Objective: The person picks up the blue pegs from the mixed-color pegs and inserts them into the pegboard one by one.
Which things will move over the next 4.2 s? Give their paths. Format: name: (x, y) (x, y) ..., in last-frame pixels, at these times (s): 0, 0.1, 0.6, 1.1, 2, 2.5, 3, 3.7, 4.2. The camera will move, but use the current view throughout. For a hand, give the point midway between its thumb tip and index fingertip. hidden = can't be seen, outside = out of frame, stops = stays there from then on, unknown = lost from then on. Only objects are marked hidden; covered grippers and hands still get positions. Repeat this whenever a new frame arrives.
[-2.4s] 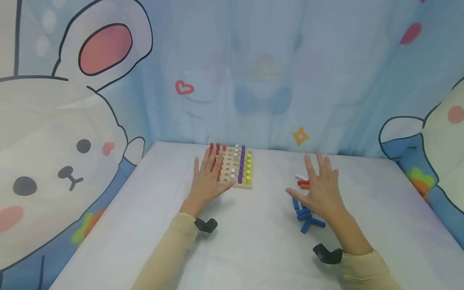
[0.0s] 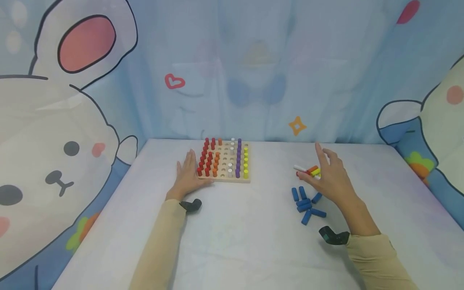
right hand: (318, 159) (318, 159) (319, 160) (317, 161) (309, 168) (304, 176) (303, 186) (304, 191) (303, 191)

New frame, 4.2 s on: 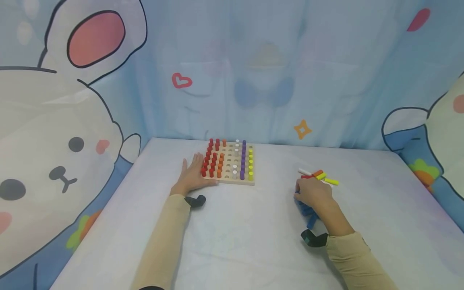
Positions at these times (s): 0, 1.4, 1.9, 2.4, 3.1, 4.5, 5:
blue peg: (297, 196) (287, 186) (280, 183) (273, 181) (267, 174) (260, 162) (259, 158)
right hand: (308, 194) (293, 188) (286, 185) (281, 183) (276, 173) (270, 159) (271, 156)

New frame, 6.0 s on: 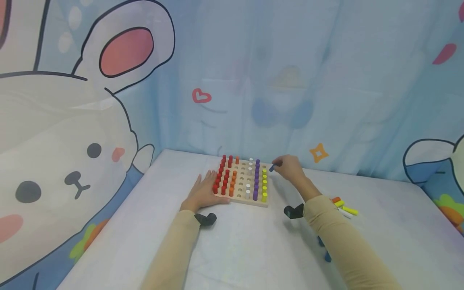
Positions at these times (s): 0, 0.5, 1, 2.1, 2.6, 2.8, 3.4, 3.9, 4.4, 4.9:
blue peg: (273, 168) (268, 163) (265, 160) (256, 156) (250, 156) (250, 157) (245, 158) (244, 160) stops
right hand: (285, 165) (281, 160) (278, 158) (269, 153) (264, 154) (263, 154) (258, 154) (255, 156) stops

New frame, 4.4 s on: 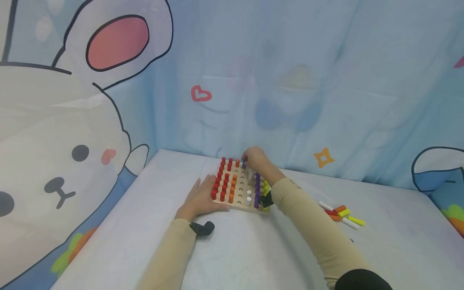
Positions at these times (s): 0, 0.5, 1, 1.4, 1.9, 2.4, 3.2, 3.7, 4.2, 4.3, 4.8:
right hand: (256, 160) (255, 161) (255, 162) (256, 162) (256, 159) (262, 167) (298, 186) (329, 208) (356, 228) (358, 232) (361, 241)

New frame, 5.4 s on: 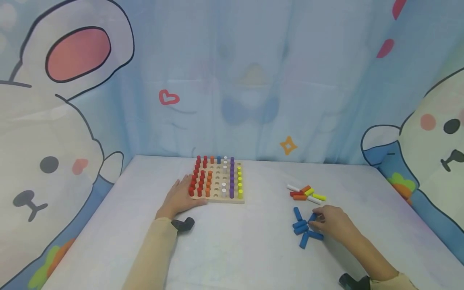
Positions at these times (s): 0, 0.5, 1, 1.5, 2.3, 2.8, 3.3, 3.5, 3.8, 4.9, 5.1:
blue peg: (312, 217) (312, 213) (312, 211) (309, 209) (307, 208) (303, 206) (299, 204) (298, 203) (295, 202) (283, 193) (280, 192)
right hand: (322, 218) (322, 213) (320, 210) (318, 209) (317, 206) (316, 203) (311, 200) (310, 200) (307, 200) (295, 189) (292, 189)

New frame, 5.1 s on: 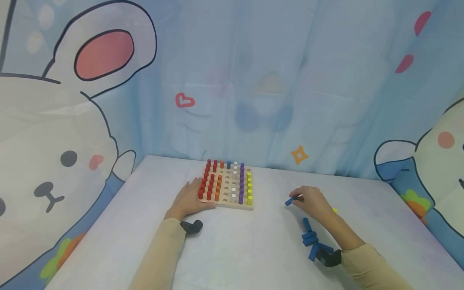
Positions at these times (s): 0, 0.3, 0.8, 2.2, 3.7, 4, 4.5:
blue peg: (290, 201) (286, 197) (280, 193) (267, 181) (255, 167) (253, 167) (249, 165)
right hand: (302, 198) (298, 196) (292, 191) (280, 179) (268, 166) (266, 165) (262, 164)

